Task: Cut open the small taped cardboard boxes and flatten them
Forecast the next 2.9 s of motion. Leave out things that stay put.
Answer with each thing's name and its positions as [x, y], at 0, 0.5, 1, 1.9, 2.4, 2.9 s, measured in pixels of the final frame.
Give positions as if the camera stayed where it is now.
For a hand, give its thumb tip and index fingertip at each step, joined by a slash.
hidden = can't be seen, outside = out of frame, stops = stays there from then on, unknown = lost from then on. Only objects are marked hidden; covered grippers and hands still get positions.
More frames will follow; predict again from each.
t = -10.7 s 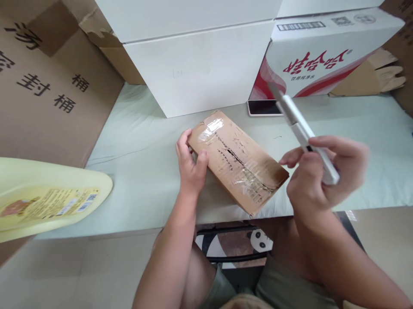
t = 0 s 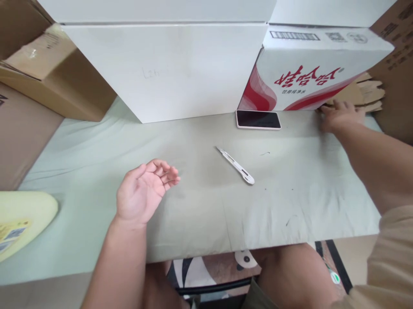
small taped cardboard box with handwriting: [352, 93] [351, 95] [350, 103] stops
open oblong cardboard box with notched flaps: [57, 73] [57, 73] [57, 73] [50, 68] [144, 162] [180, 169]
left hand: [148, 162]/[166, 168] [158, 157]/[173, 163] [121, 168]/[146, 171] [71, 185]/[80, 195] outside unknown
right hand: [319, 120]/[319, 116] [325, 119]/[330, 122] [297, 135]/[290, 135] [53, 111]/[39, 94] [182, 180]/[184, 179] [244, 204]/[230, 169]

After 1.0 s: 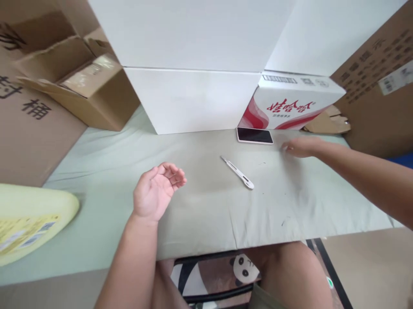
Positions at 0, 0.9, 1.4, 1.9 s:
open oblong cardboard box with notched flaps: [87, 88] [102, 89] [171, 164] [196, 172]
left hand: [161, 167]/[173, 172] [113, 181]/[118, 189] [59, 194]/[57, 188] unknown
right hand: [288, 149]/[282, 149] [95, 123]/[85, 109] [205, 177]/[209, 175] [250, 200]/[240, 171]

